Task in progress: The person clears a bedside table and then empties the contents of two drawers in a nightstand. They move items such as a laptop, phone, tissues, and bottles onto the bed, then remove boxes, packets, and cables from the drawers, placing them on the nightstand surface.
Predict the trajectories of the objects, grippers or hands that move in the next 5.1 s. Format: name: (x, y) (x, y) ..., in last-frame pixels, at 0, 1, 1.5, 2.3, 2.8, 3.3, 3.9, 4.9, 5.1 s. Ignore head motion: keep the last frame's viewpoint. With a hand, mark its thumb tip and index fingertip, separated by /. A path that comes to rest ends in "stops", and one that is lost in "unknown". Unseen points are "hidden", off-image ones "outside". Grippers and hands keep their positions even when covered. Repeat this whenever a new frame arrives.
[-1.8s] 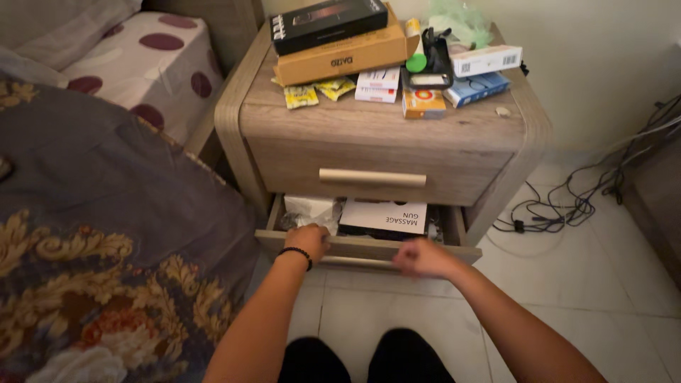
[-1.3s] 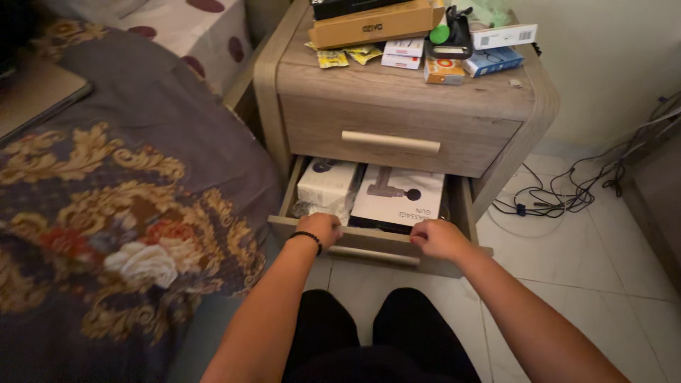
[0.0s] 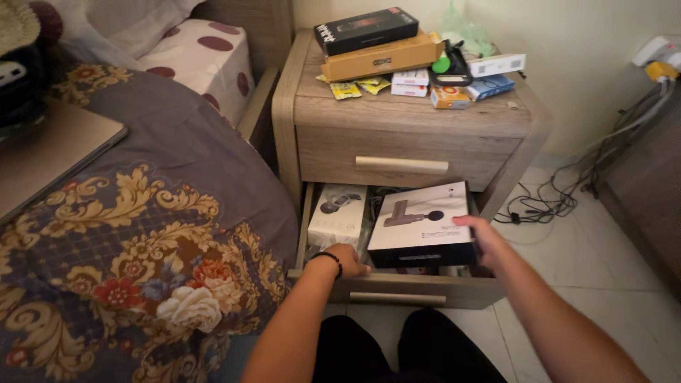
massage gun box: (424, 223) (564, 323) (542, 290) stops
white phone holder box: (338, 215) (331, 217) (329, 219) (360, 222) (474, 231) (571, 313) (580, 307) stops
small white earbuds box: hidden hidden hidden hidden (318, 267) (318, 267) hidden (362, 268) (362, 268)
crumpled translucent plastic bag: hidden (384, 255) (384, 255) (384, 255) (384, 255) (384, 255) (384, 255) (407, 233) (411, 257)
left hand: (367, 273)/(354, 268) (356, 240)/(327, 220) (334, 225)/(306, 216) (352, 227)/(352, 235) (470, 259)/(456, 265) (520, 282)/(507, 268) (354, 234)/(346, 226) (358, 278)/(339, 249) (357, 281)/(344, 253)
right hand: (456, 220)/(449, 228) (578, 338)/(574, 323) (518, 241)/(516, 237) (374, 227)/(366, 235) (508, 253)/(481, 250) (577, 335)/(564, 330) (434, 244)/(429, 239) (414, 223)/(419, 212) (409, 256)/(405, 245)

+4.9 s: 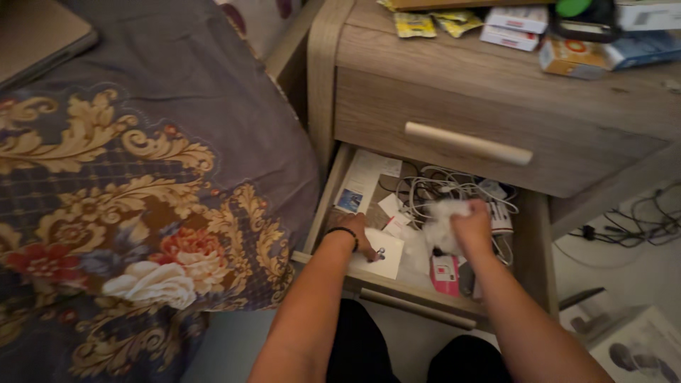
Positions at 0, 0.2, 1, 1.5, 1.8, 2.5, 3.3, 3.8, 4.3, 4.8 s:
small white earbuds box: (381, 253) (380, 254) (370, 257) (394, 234) (487, 234) (625, 367) (644, 372) (657, 376) stops
crumpled translucent plastic bag: (445, 226) (442, 255) (417, 277) (444, 263) (547, 281) outside hidden hidden hidden hidden
white plastic pouch: (415, 261) (415, 261) (415, 261) (415, 261) (415, 261) (415, 261) (415, 261) (391, 257) (436, 232) (531, 243)
small black cable in clear wrapper: hidden hidden hidden hidden hidden (352, 247) hidden hidden (358, 230) (451, 218)
left hand: (374, 261)/(360, 223) (372, 265)/(365, 229) (348, 250)/(355, 233) (368, 224)/(376, 213) (455, 220)/(457, 212) (565, 303)/(559, 289) (384, 231)/(375, 224) (340, 244)/(342, 232) (351, 246)/(359, 228) (437, 221)/(441, 203)
right hand: (455, 214)/(465, 202) (439, 250)/(436, 236) (387, 263)/(391, 250) (417, 233)/(413, 227) (515, 233)/(500, 225) (659, 379)/(652, 368) (550, 277)/(545, 273) (389, 286)/(402, 236) (431, 224)/(431, 216) (521, 241)/(510, 233)

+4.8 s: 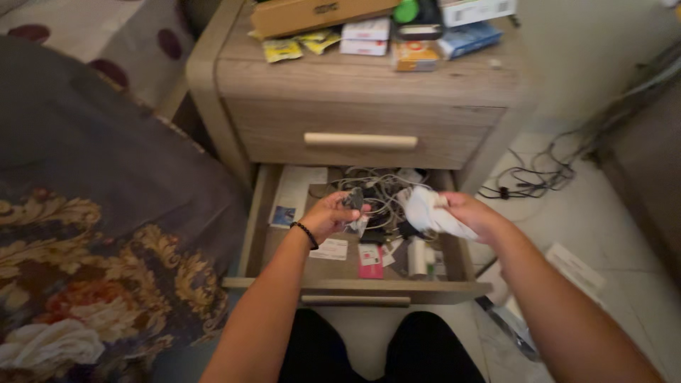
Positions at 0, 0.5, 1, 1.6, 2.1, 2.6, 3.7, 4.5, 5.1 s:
white plastic pouch: (434, 213) (458, 257) (452, 250) (481, 199) (486, 193) (516, 257) outside stops
small black cable in clear wrapper: (355, 207) (439, 232) (399, 238) (465, 229) (452, 215) (474, 276) outside stops
white paper leaflet with blue picture: (292, 196) (292, 196) (292, 196) (292, 196) (292, 196) (292, 196) (292, 196) (294, 187) (283, 208)
left hand: (356, 213)/(359, 196) (417, 217)/(424, 215) (384, 221)/(388, 220) (456, 231)/(448, 218) (444, 217)/(438, 207) (470, 250)/(456, 228) (445, 227)/(447, 225) (305, 215)/(286, 201) (329, 195)/(299, 174)
right hand: (433, 212)/(425, 208) (471, 268)/(472, 250) (458, 262)/(461, 254) (487, 196)/(472, 185) (470, 213)/(465, 197) (523, 281)/(522, 277) (526, 357)/(534, 342) (364, 237)/(364, 204) (328, 238)/(346, 199)

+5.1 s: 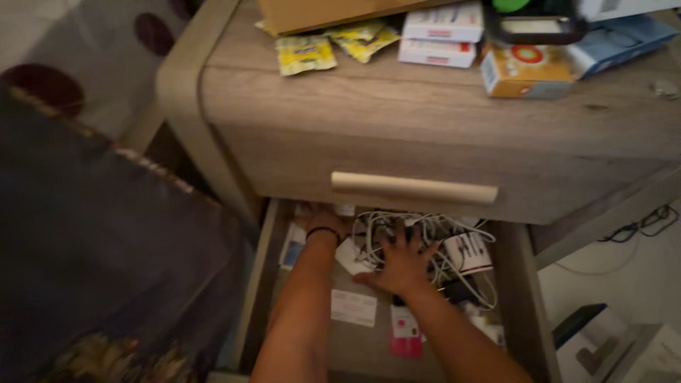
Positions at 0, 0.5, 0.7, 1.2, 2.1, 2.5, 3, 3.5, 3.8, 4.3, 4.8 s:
white paper leaflet with blue picture: (300, 239) (305, 241) (327, 247) (349, 278) (372, 347) outside outside outside outside hidden hidden
small flat white packet: (352, 256) (369, 266) (377, 277) (428, 267) (404, 287) (513, 323) outside outside hidden hidden hidden
tangled bundle of cables and chargers: (424, 247) (431, 250) (430, 260) (430, 273) (450, 283) (521, 374) (521, 374) (521, 374) (521, 374) (521, 374) (450, 294)
left hand: (359, 220)/(324, 190) (329, 227)/(332, 215) (317, 239)/(324, 224) (346, 249)/(341, 235) (364, 300)/(380, 282) (452, 336)/(466, 315) outside outside outside (588, 350)/(588, 341) (390, 293)/(374, 232)
right hand: (354, 282)/(379, 231) (371, 297)/(381, 251) (383, 306)/(389, 266) (423, 268)/(420, 259) (446, 253)/(460, 236) (503, 292)/(492, 281) outside outside outside outside (463, 271)/(479, 232)

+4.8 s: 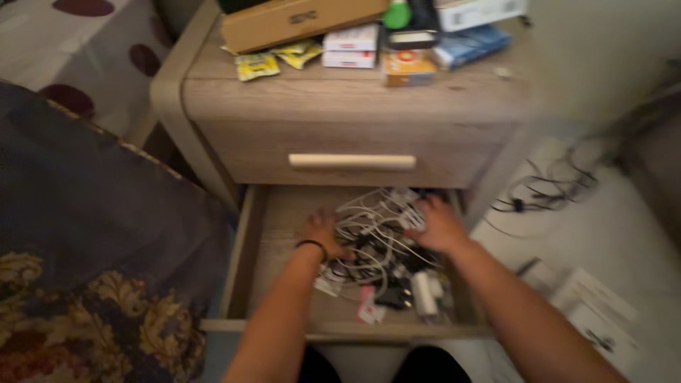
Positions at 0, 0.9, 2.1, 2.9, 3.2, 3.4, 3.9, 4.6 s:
tangled bundle of cables and chargers: (378, 236) (372, 237) (363, 265) (356, 266) (351, 264) (355, 257) (422, 192) outside
left hand: (351, 261)/(334, 214) (362, 263)/(341, 219) (348, 249)/(335, 247) (332, 258)/(324, 254) (333, 248)/(320, 243) (337, 241)/(325, 238) (380, 151)/(354, 134) outside
right hand: (406, 234)/(417, 201) (390, 229)/(400, 195) (395, 281)/(393, 260) (378, 268)/(384, 261) (377, 257)/(381, 252) (392, 240)/(387, 239) (497, 166)/(463, 154) outside

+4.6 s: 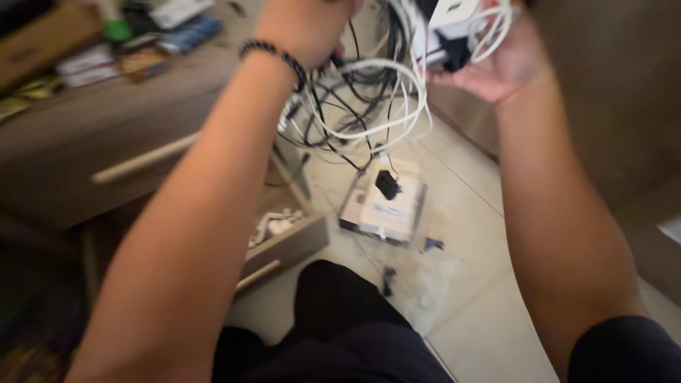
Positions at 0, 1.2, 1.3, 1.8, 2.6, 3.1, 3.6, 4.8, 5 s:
tangled bundle of cables and chargers: (383, 74) (436, 250) (416, 254) stops
white multi-plug adapter: (279, 224) (279, 224) (279, 224) (279, 224) (276, 230) (274, 204) (276, 184) (202, 215) (195, 221)
black plug charger: (260, 252) (260, 252) (260, 252) (260, 252) (252, 255) (226, 223) (229, 218) (156, 216) (148, 223)
pink SIM card pack: (244, 257) (244, 257) (244, 257) (244, 257) (234, 244) (228, 237) hidden (236, 240) (236, 240)
left hand: (354, 4)/(345, 29) (422, 218)/(415, 212) (393, 185)/(391, 184) (231, 209)/(227, 208) (260, 251)/(248, 241) (235, 248)/(221, 225) (247, 237)/(230, 219) (172, 215)/(191, 206) (164, 220)/(183, 212)
right hand: (496, 0)/(442, 9) (443, 270)/(458, 268) (441, 275)/(460, 272) (308, 188)/(312, 189) (273, 248)/(281, 215) (272, 217)/(276, 196) (273, 186)/(272, 189) (257, 224)/(264, 207) (276, 247)/(273, 208)

